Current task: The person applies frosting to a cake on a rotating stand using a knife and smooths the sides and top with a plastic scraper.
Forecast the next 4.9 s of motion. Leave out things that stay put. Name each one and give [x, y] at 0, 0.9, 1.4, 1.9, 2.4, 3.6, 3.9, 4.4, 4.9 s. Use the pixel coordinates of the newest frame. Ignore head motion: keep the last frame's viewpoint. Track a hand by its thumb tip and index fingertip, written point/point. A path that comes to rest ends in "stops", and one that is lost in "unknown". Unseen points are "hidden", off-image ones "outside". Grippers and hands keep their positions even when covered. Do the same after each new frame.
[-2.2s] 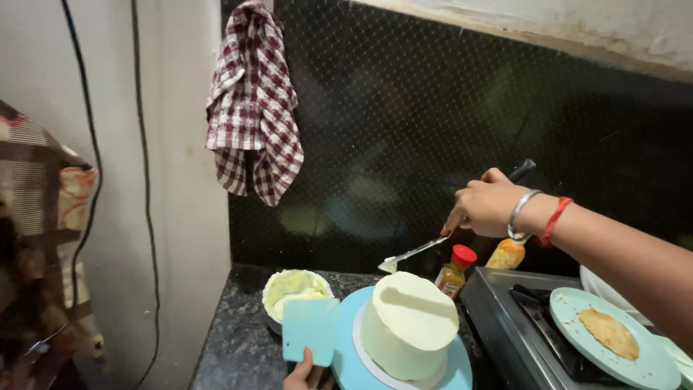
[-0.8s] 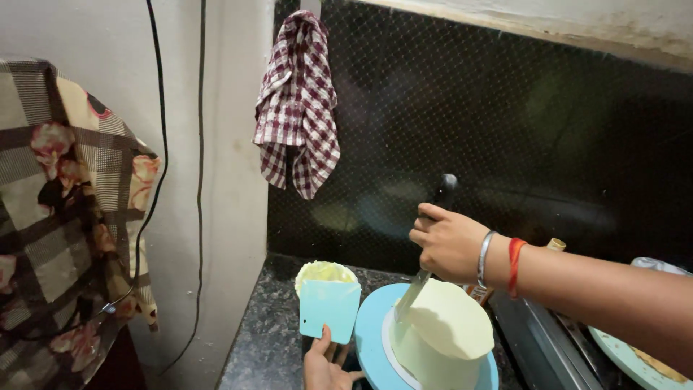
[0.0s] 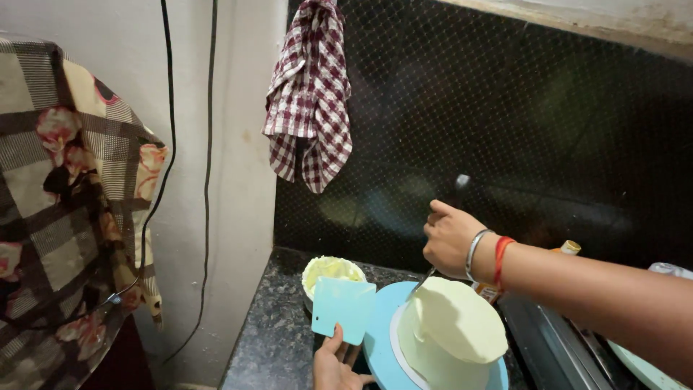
metal icing spatula with black handle: [435, 260] [437, 261] [469, 233] [488, 208] [424, 232] [382, 255] [421, 249] [422, 257] [426, 256]
light blue plastic scraper: [342, 310] [351, 305] [323, 286] [338, 299] [277, 277] [285, 265] [314, 289] [350, 306] [352, 310]
left hand: [336, 324]/[337, 324] [343, 318]/[347, 317] [319, 301]/[318, 300] [332, 314]/[330, 311] [275, 294]/[279, 287] [280, 279]/[289, 277] [307, 303]/[309, 302] [345, 322]/[348, 315] [346, 326]/[345, 318]
right hand: [438, 258]/[453, 258] [446, 268]/[458, 262] [493, 227]/[464, 236] [506, 201]/[482, 210] [435, 228]/[419, 234] [386, 249]/[380, 261] [437, 238]/[423, 252] [427, 257]/[438, 254] [423, 251]/[440, 249]

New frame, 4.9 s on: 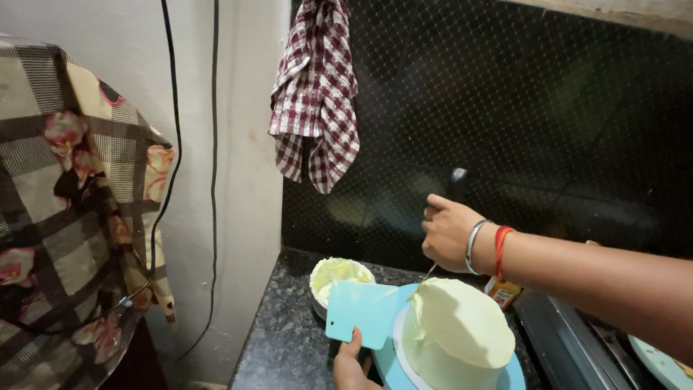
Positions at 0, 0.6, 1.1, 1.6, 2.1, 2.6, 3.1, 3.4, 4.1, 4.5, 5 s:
metal icing spatula with black handle: [437, 258] [443, 289] [499, 215] [504, 214] [406, 244] [368, 275] [409, 256] [443, 260] [446, 274] [443, 285] [433, 280]
light blue plastic scraper: [361, 313] [353, 305] [353, 308] [344, 306] [270, 260] [288, 260] [298, 289] [346, 318] [353, 301] stops
left hand: [355, 329]/[353, 321] [346, 319]/[345, 312] [345, 323]/[347, 312] [337, 322]/[335, 315] [268, 279]/[273, 274] [280, 274]/[287, 268] [294, 304]/[301, 299] [339, 330]/[344, 318] [346, 318]/[342, 312] [347, 316]/[349, 309] [347, 314]/[350, 312]
right hand: [435, 253]/[452, 251] [459, 283]/[467, 285] [514, 206]/[493, 220] [515, 205]/[500, 220] [412, 238]/[406, 242] [376, 267]/[372, 273] [415, 248]/[411, 256] [470, 253]/[442, 268] [459, 289]/[467, 274] [460, 302]/[466, 287] [450, 288]/[457, 269]

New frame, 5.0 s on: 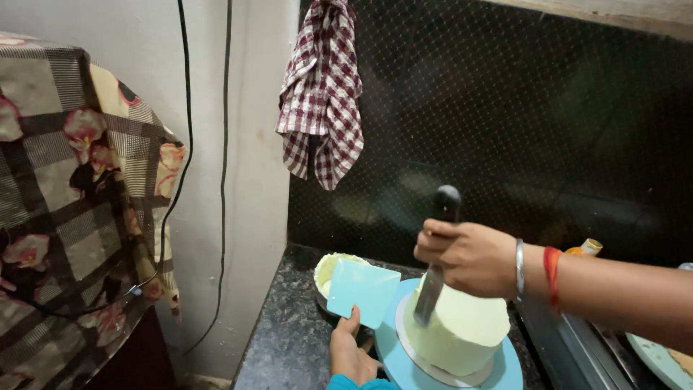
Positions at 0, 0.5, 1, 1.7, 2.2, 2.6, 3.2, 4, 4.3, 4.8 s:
metal icing spatula with black handle: [435, 271] [452, 259] [378, 252] [404, 246] [435, 248] [448, 267] [435, 255] [436, 263] [437, 267] [494, 216]
light blue plastic scraper: [362, 292] [329, 279] [291, 276] [309, 284] [355, 300] [363, 295] [369, 295] [368, 297] [367, 297] [341, 289]
blue turntable with frosted cake: [450, 335] [451, 321] [451, 321] [451, 321] [450, 332] [450, 332] [448, 332] [450, 334] [449, 335] [451, 320]
left hand: [352, 306]/[354, 304] [323, 298]/[325, 291] [284, 290]/[292, 286] [304, 298]/[306, 296] [349, 313]/[350, 308] [356, 308]/[360, 301] [359, 308]/[365, 305] [359, 310]/[363, 305] [357, 309]/[360, 306] [333, 302]/[337, 299]
right hand: [451, 278]/[459, 260] [473, 259]/[456, 259] [389, 245]/[381, 249] [406, 239]/[403, 251] [451, 253]/[454, 247] [459, 279]/[466, 269] [445, 265]/[457, 251] [459, 272]/[464, 260] [447, 270]/[463, 266] [510, 215]/[485, 209]

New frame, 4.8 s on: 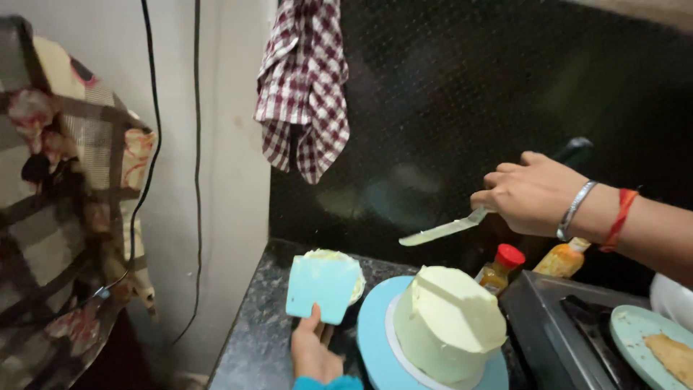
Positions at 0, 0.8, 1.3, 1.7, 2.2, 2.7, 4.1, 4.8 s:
metal icing spatula with black handle: [482, 211] [406, 235] [349, 261] [369, 254] [357, 260] [370, 251] [406, 294] [407, 291]
light blue plastic scraper: [322, 288] [266, 263] [287, 269] [291, 271] [296, 277] [295, 277] [353, 315] [354, 306]
left hand: [313, 304]/[317, 299] [258, 281]/[265, 275] [276, 282]/[282, 285] [280, 282]/[289, 285] [288, 291]/[299, 295] [287, 291]/[299, 294] [342, 330]/[354, 325] [344, 320]/[354, 316]
right hand: [500, 211]/[472, 204] [425, 234]/[407, 233] [354, 255]/[351, 258] [373, 251]/[367, 259] [361, 248]/[363, 254] [375, 247]/[369, 255] [421, 304]/[430, 287] [422, 295]/[438, 288]

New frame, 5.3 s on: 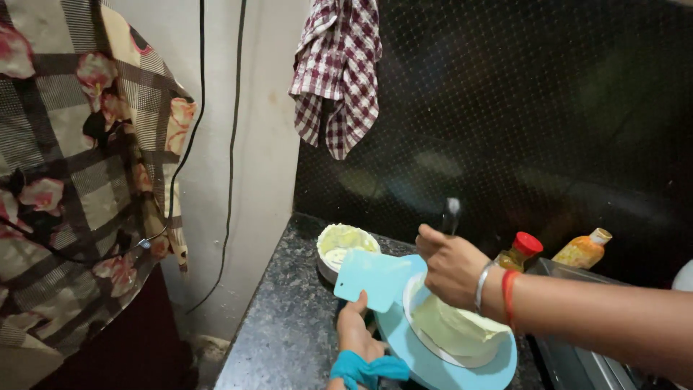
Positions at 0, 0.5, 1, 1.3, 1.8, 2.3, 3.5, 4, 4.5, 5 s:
metal icing spatula with black handle: [437, 260] [446, 254] [429, 254] [403, 220] [372, 238] [397, 230] [431, 275] [421, 263] stops
light blue plastic scraper: [371, 280] [367, 276] [327, 253] [307, 237] [308, 235] [306, 245] [362, 287] [368, 290] [373, 286] [370, 280]
blue turntable with frosted cake: [448, 324] [450, 322] [453, 305] [453, 305] [453, 305] [453, 305] [453, 326] stops
left hand: [360, 290]/[366, 291] [358, 289]/[362, 287] [318, 264]/[319, 257] [299, 251]/[305, 247] [299, 246]/[307, 246] [298, 257]/[302, 258] [352, 298]/[359, 296] [356, 301]/[359, 300] [360, 297]/[367, 297] [359, 290]/[365, 288]
right hand: [442, 285]/[457, 276] [448, 301]/[460, 285] [440, 247]/[437, 251] [412, 214]/[407, 221] [380, 230]/[375, 239] [404, 221]/[398, 231] [439, 281]/[451, 273] [433, 270]/[445, 259] [435, 266]/[450, 258] [441, 279]/[444, 260]

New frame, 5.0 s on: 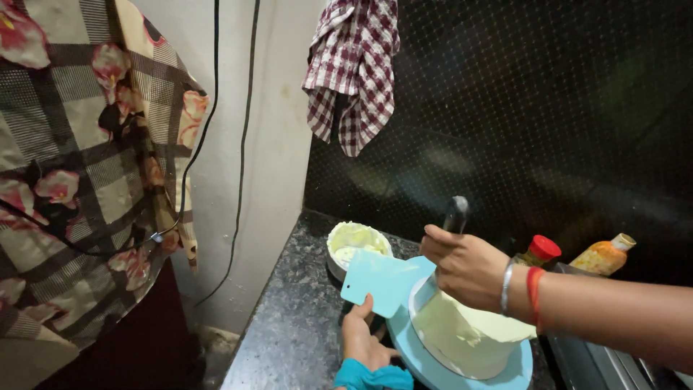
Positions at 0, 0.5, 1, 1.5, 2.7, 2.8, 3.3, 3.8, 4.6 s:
metal icing spatula with black handle: [437, 269] [444, 293] [404, 224] [386, 242] [441, 270] [435, 279] [438, 280] [431, 284] [447, 295]
light blue plastic scraper: [378, 283] [360, 271] [305, 234] [317, 239] [366, 299] [365, 295] [369, 291] [369, 288] [370, 276]
blue turntable with frosted cake: [462, 327] [460, 310] [460, 310] [460, 310] [455, 327] stops
left hand: [367, 293]/[372, 291] [348, 282]/[354, 280] [295, 249]/[305, 244] [305, 249]/[312, 252] [355, 311]/[359, 308] [354, 310]/[363, 304] [358, 304]/[361, 297] [358, 299]/[362, 294] [358, 287]/[362, 283]
right hand: [454, 285]/[457, 265] [453, 302]/[465, 290] [415, 218]/[415, 221] [389, 233]/[386, 237] [456, 277]/[470, 270] [448, 287]/[460, 274] [456, 310]/[465, 292] [449, 297]/[459, 283] [461, 315]/[469, 294]

